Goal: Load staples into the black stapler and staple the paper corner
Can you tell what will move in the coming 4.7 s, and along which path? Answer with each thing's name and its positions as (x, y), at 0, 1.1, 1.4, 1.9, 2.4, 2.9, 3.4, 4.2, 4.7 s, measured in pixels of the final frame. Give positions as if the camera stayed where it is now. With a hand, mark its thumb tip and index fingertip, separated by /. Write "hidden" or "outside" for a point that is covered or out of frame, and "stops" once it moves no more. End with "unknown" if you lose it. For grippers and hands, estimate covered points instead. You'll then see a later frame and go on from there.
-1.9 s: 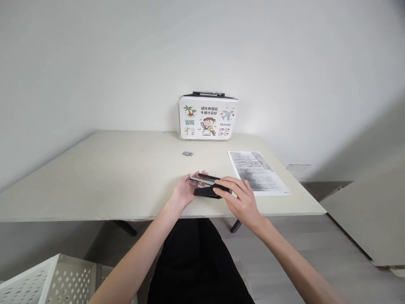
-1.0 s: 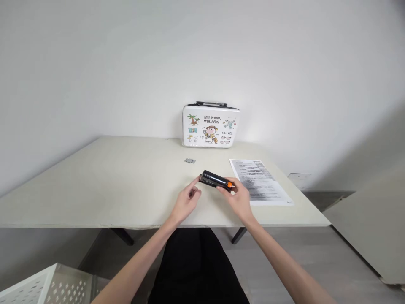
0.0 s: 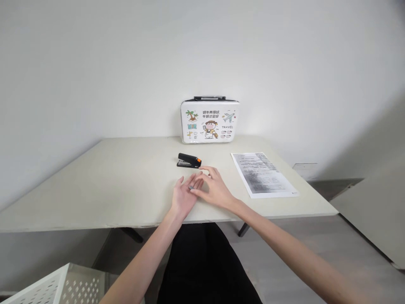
black stapler with orange button: (189, 161) (189, 161) (189, 161) (189, 161) (189, 161) (189, 161) (191, 161) (238, 185) (243, 186)
printed paper sheets: (262, 174) (262, 174) (260, 171) (246, 183) (200, 203) (181, 204) stops
strip of staples: (191, 187) (288, 173) stops
left hand: (187, 177)/(195, 172) (197, 186)/(198, 185) (197, 174)/(198, 169) (197, 170)/(198, 167) (191, 186)/(191, 176) (174, 187)/(174, 179) stops
right hand: (193, 191)/(195, 183) (287, 175)/(288, 170) (275, 181)/(273, 172) (263, 196)/(257, 189) (231, 208)/(223, 201) (203, 168)/(199, 159) (198, 162)/(195, 158) (248, 186)/(243, 180) (252, 189)/(248, 181)

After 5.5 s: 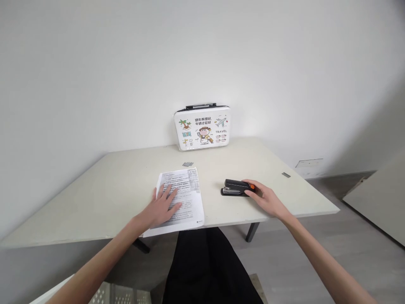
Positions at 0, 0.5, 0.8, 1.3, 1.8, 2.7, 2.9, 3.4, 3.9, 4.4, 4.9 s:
black stapler with orange button: (238, 188) (239, 186) (241, 186) (240, 187) (239, 185) (239, 186) (239, 186) (239, 186) (239, 186) (240, 186) (242, 196)
printed paper sheets: (177, 199) (185, 194) stops
strip of staples: (186, 165) (186, 165) (186, 165) (186, 165) (194, 165) (213, 166) (213, 174) (216, 185) hidden hidden hidden
left hand: (181, 204)/(179, 189) (208, 184)/(209, 182) (226, 191)/(225, 186) (212, 188)/(210, 185) (198, 166)/(198, 164) (217, 159)/(215, 161) (216, 168)/(213, 168) (220, 184)/(216, 180) (220, 186)/(217, 182) (218, 192)/(216, 187) (228, 205)/(225, 201)
right hand: (246, 190)/(243, 182) (255, 180)/(245, 181) (254, 180)/(247, 179) (251, 182)/(246, 183) (251, 182)/(245, 185) (250, 182)/(244, 186) (250, 182)/(245, 185) (251, 182)/(246, 186) (250, 182)/(245, 186) (248, 186)/(245, 184) (245, 195)/(243, 190)

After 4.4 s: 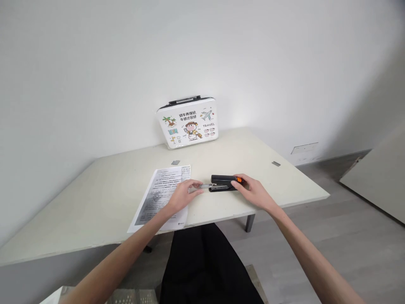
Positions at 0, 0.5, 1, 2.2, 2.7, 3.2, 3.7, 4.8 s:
black stapler with orange button: (225, 183) (227, 193) stops
printed paper sheets: (163, 197) (163, 197) (163, 197) (175, 210) (183, 210) stops
left hand: (204, 191)/(203, 185) (214, 204)/(211, 199) (214, 203)/(211, 191) (205, 229)/(205, 203) (220, 211)/(218, 185) (221, 213)/(217, 184) (222, 212)/(220, 186) (222, 209)/(219, 186)
right hand: (233, 182)/(232, 180) (230, 192)/(229, 186) (231, 192)/(231, 185) (228, 187)/(229, 185) (206, 178)/(208, 181) stops

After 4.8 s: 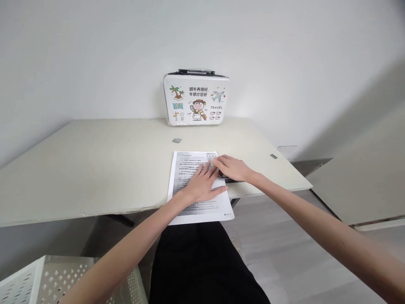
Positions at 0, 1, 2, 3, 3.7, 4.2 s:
black stapler with orange button: (230, 176) (230, 176) (236, 174) (243, 171) (260, 158) (261, 158)
printed paper sheets: (197, 185) (198, 185) (197, 187) (194, 186) (235, 162) (248, 151)
left hand: (229, 189)/(224, 168) (229, 188)/(224, 168) (228, 189)/(220, 166) (178, 191)/(178, 176) (226, 179)/(220, 164) (236, 160)/(232, 153)
right hand: (213, 160)/(213, 165) (212, 162)/(213, 164) (212, 168)/(208, 161) (242, 174)/(244, 171) (259, 161)/(263, 160) (261, 160)/(264, 158)

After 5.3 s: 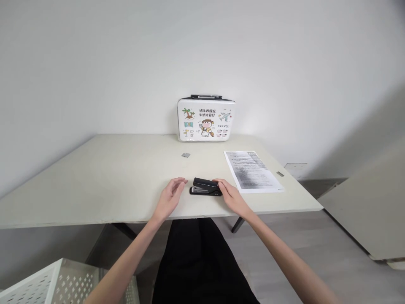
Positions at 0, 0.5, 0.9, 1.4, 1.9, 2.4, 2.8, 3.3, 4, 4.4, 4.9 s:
black stapler with orange button: (206, 187) (206, 188) (207, 192) (199, 198) (213, 193) (192, 167) (180, 161) stops
strip of staples: hidden hidden hidden hidden hidden hidden (167, 191) (194, 188) (284, 178) stops
left hand: (184, 183)/(186, 181) (179, 182)/(180, 181) (171, 179)/(178, 180) (180, 183)/(187, 182) (182, 189)/(187, 182) (175, 185)/(175, 180) (169, 183)/(170, 180) (193, 177)/(202, 178) (178, 186)/(177, 179) (177, 185)/(177, 182) (176, 184)/(176, 183)
right hand: (219, 183)/(212, 182) (219, 185)/(213, 180) (212, 196)/(211, 189) (216, 206)/(200, 208) (226, 200)/(219, 192) (194, 170)/(196, 165) (183, 166)/(184, 156) (194, 192)/(192, 186) (283, 179)/(284, 177) (288, 183)/(286, 180) (283, 185)/(280, 182)

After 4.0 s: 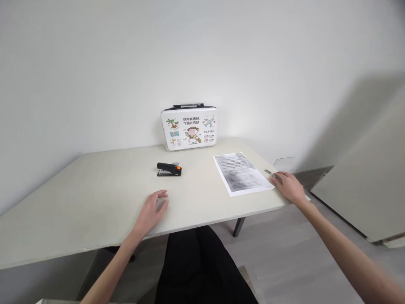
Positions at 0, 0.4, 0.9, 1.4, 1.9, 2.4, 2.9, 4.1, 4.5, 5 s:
black stapler with orange button: (169, 170) (169, 170) (169, 170) (169, 170) (169, 170) (169, 170) (169, 170) (169, 170) (173, 173) (212, 183)
printed paper sheets: (240, 173) (240, 173) (240, 173) (240, 173) (238, 173) (212, 199) (207, 216) (158, 225) stops
left hand: (167, 200)/(166, 192) (165, 199)/(166, 196) (165, 199)/(166, 197) (163, 199)/(165, 198) (163, 200)/(166, 199) (162, 201)/(165, 201) (163, 202)/(166, 202) (142, 217)/(143, 203) unknown
right hand: (271, 178)/(272, 176) (275, 181)/(274, 178) (272, 184)/(269, 181) (274, 184)/(270, 180) (262, 192)/(257, 188) (239, 208)/(231, 200) (221, 208)/(215, 197) (183, 183)/(180, 173) (178, 177)/(178, 170) (216, 187)/(217, 179)

